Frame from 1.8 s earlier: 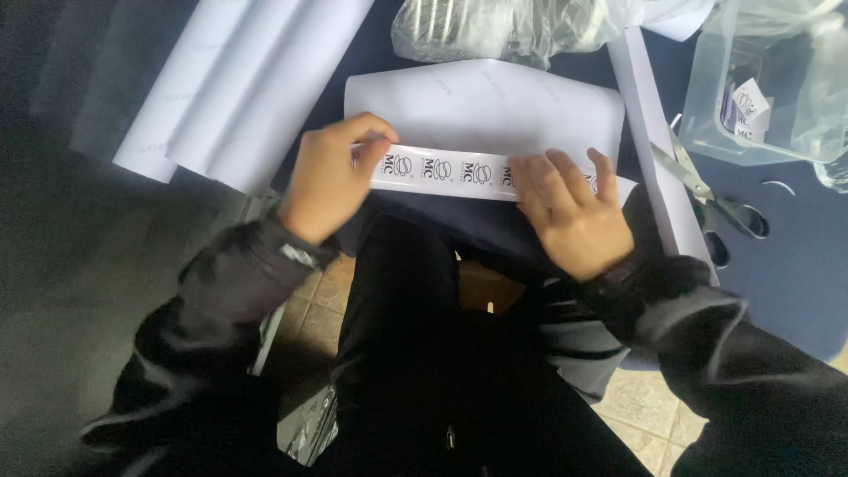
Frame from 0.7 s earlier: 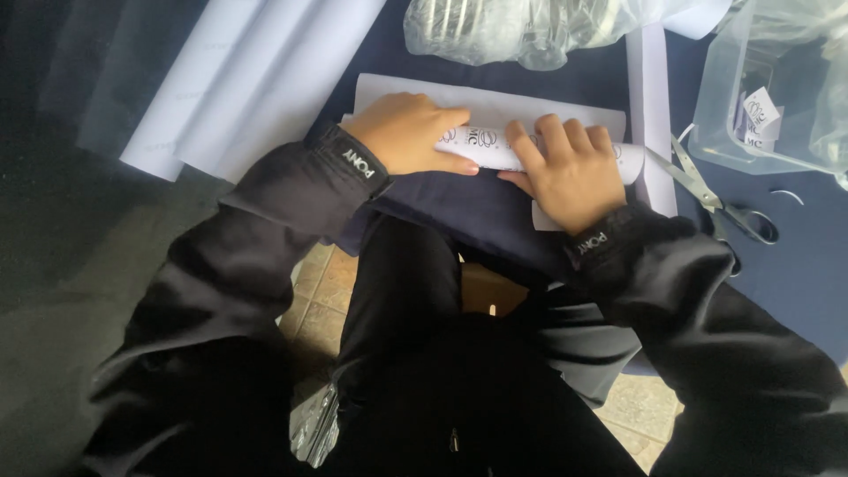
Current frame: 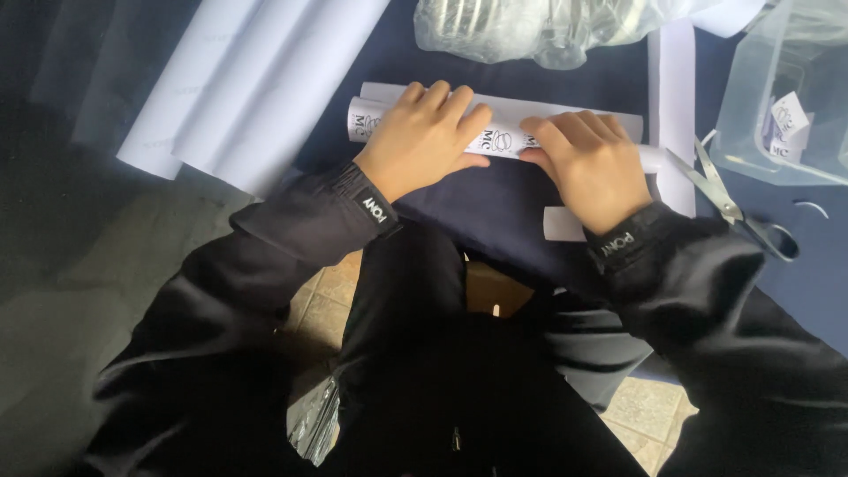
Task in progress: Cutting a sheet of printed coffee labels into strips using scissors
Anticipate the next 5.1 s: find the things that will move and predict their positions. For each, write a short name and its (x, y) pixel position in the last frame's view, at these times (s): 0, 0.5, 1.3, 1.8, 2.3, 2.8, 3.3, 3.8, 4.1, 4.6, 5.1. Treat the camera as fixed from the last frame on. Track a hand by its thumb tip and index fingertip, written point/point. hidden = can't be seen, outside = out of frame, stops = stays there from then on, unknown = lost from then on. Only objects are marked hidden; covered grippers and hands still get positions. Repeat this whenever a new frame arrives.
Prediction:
sheet of printed coffee labels: (501, 133) (493, 114) (505, 110) (505, 121) (507, 140) (502, 147) (520, 160) (608, 69) (596, 116) (485, 134) (470, 143)
black-handled scissors: (733, 215) (733, 215) (733, 215) (733, 215) (733, 215) (733, 215) (733, 215) (733, 215) (733, 215) (733, 215) (720, 195)
left hand: (484, 160)/(465, 116) (482, 170)/(483, 91) (489, 129)/(480, 73) (469, 73)/(459, 98) (462, 99)/(472, 96) (434, 102)/(435, 99) (422, 181)/(417, 127) (451, 220)/(442, 111) (481, 249)/(459, 94) (422, 218)/(344, 130) (404, 217)/(400, 160)
right hand: (521, 153)/(530, 128) (527, 138)/(522, 103) (520, 130)/(526, 74) (559, 84)/(543, 84) (558, 189)/(565, 124) (642, 134)/(639, 169) (612, 139)/(634, 133) (684, 86)/(813, 65) (629, 181)/outside (590, 191)/(628, 115) (715, 251)/(718, 205)

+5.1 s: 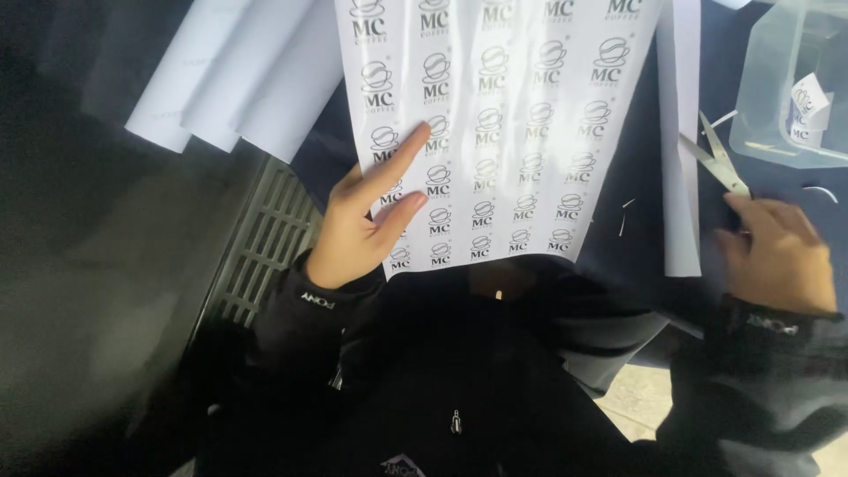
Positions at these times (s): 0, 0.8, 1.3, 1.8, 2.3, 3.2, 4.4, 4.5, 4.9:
sheet of printed coffee labels: (490, 119) (508, 136) (532, 115) (525, 105) (521, 100) (516, 103) (519, 113) stops
black-handled scissors: (733, 183) (768, 243) (664, 399) (575, 280) (574, 273) (565, 275) (573, 269) stops
left hand: (424, 193)/(421, 135) (438, 190)/(412, 95) (445, 144)/(418, 33) (434, 149)/(413, 46) (430, 157)/(408, 52) stops
right hand: (727, 237)/(732, 191) (755, 284)/(766, 266) (691, 410)/(660, 396) (555, 355)/(542, 272) (559, 352)/(536, 272) (551, 355)/(530, 272) (555, 347)/(537, 274) (557, 346)/(537, 276) (553, 343)/(537, 281)

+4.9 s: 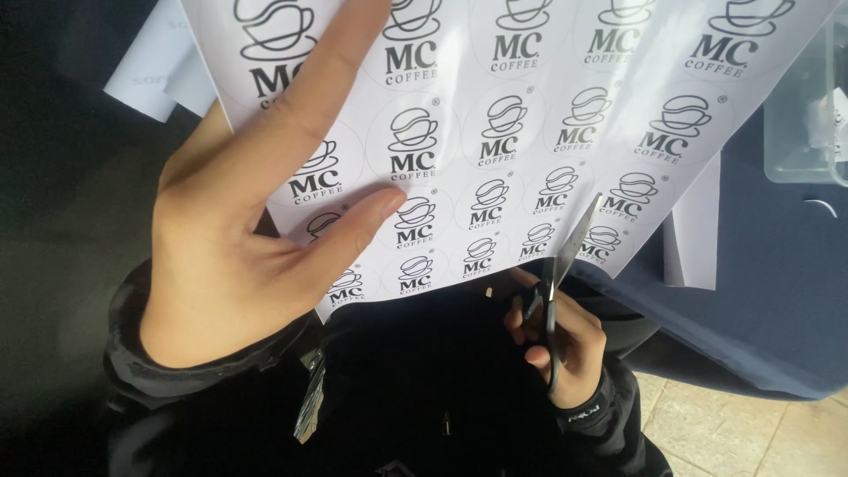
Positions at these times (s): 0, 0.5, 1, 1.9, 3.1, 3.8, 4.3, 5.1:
sheet of printed coffee labels: (504, 113) (505, 109) (511, 105) (524, 95) (511, 70) (506, 76) (495, 82) (498, 73)
black-handled scissors: (556, 272) (560, 269) (565, 268) (569, 264) (566, 247) (563, 248) (561, 245) (566, 236)
left hand: (401, 159)/(367, 36) (404, 160)/(368, 24) (404, 159)/(363, 8) (408, 150)/outside (385, 161)/outside (388, 178)/(345, 18) (384, 197)/(333, 32) (384, 192)/(343, 37)
right hand: (537, 356)/(515, 283) (532, 352)/(523, 317) (532, 349)/(521, 305) (529, 337)/(525, 287) (523, 319)/(518, 271) (521, 319)/(519, 313) (520, 314)/(521, 313) (521, 304)/(521, 304)

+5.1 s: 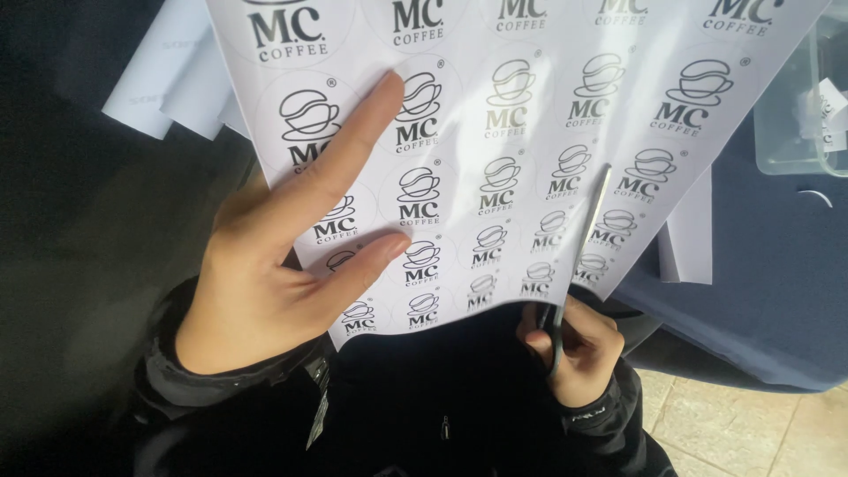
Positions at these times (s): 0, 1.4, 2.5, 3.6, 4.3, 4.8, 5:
sheet of printed coffee labels: (505, 133) (506, 121) (491, 136) (528, 185) (549, 208) (539, 211) (558, 199)
black-handled scissors: (574, 272) (582, 245) (491, 329) (609, 357) (617, 325) (599, 289) (611, 277)
left hand: (410, 225)/(385, 107) (411, 225)/(393, 105) (380, 211)/(403, 128) (444, 266)/(445, 157) (463, 304)/(473, 217) (456, 298)/(456, 190) (469, 307)/(473, 208)
right hand: (531, 334)/(532, 337) (544, 309)/(546, 267) (517, 383)/(480, 307) (635, 431)/(570, 380) (625, 404)/(571, 331) (581, 371)/(562, 307) (566, 346)/(563, 299)

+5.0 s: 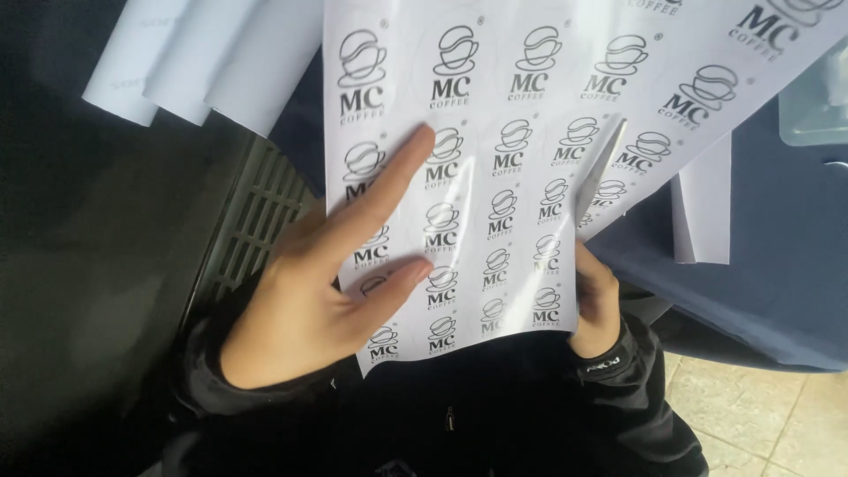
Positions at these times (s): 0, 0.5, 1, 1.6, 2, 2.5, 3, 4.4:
sheet of printed coffee labels: (514, 133) (512, 125) (509, 120) (508, 117) (507, 115) (506, 124) (505, 119) (487, 111)
black-handled scissors: (583, 212) (587, 206) (588, 202) (589, 196) (588, 191) (587, 190) (588, 163) (577, 152)
left hand: (426, 259)/(417, 150) (424, 249)/(413, 152) (422, 252)/(408, 151) (423, 250)/(406, 144) (421, 251)/(406, 145) (427, 255)/(419, 161) (424, 258)/(418, 164) (415, 264)/(398, 163)
right hand: (538, 285)/(535, 238) (552, 288)/(542, 256) (558, 290)/(541, 265) (554, 286)/(545, 272) (553, 284)/(548, 281) (549, 283)/(542, 258) (549, 273)/(546, 268) (538, 259)/(549, 276)

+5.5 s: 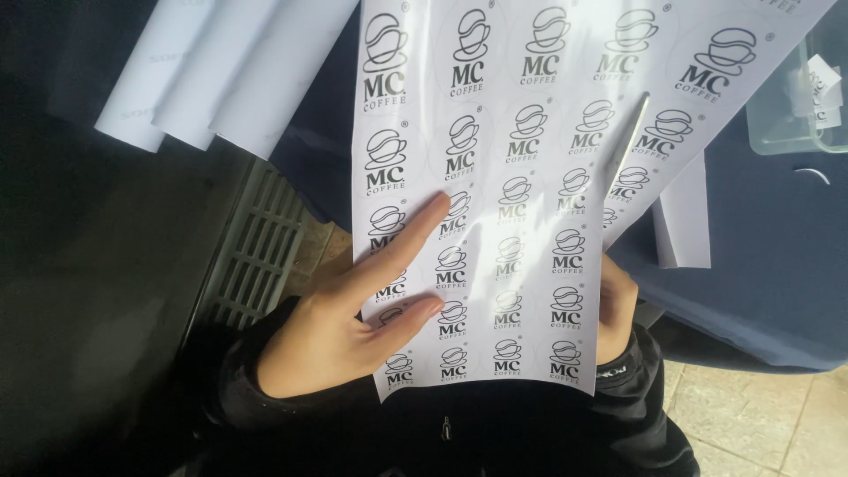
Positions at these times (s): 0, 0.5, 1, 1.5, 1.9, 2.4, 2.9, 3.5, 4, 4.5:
sheet of printed coffee labels: (526, 148) (523, 147) (524, 144) (523, 143) (515, 139) (523, 149) (522, 166) (538, 169) (468, 169) (465, 163)
black-handled scissors: (612, 183) (612, 178) (619, 156) (618, 152) (616, 142) (633, 127) (619, 146) (645, 131) (562, 97) (553, 94)
left hand: (439, 295)/(441, 207) (438, 296)/(436, 203) (432, 304)/(434, 209) (433, 301)/(434, 211) (431, 304)/(431, 210) (434, 307)/(438, 223) (434, 313)/(441, 233) (443, 315)/(452, 241) (403, 327)/(401, 253) (399, 327)/(394, 247)
right hand: (555, 279)/(583, 306) (555, 277)/(567, 294) (557, 271)/(576, 291) (560, 261)/(588, 289) (563, 255)/(588, 281) (574, 250)/(600, 276) (568, 262)/(593, 291) (581, 254)/(603, 283) (518, 231)/(544, 258) (515, 224)/(536, 256)

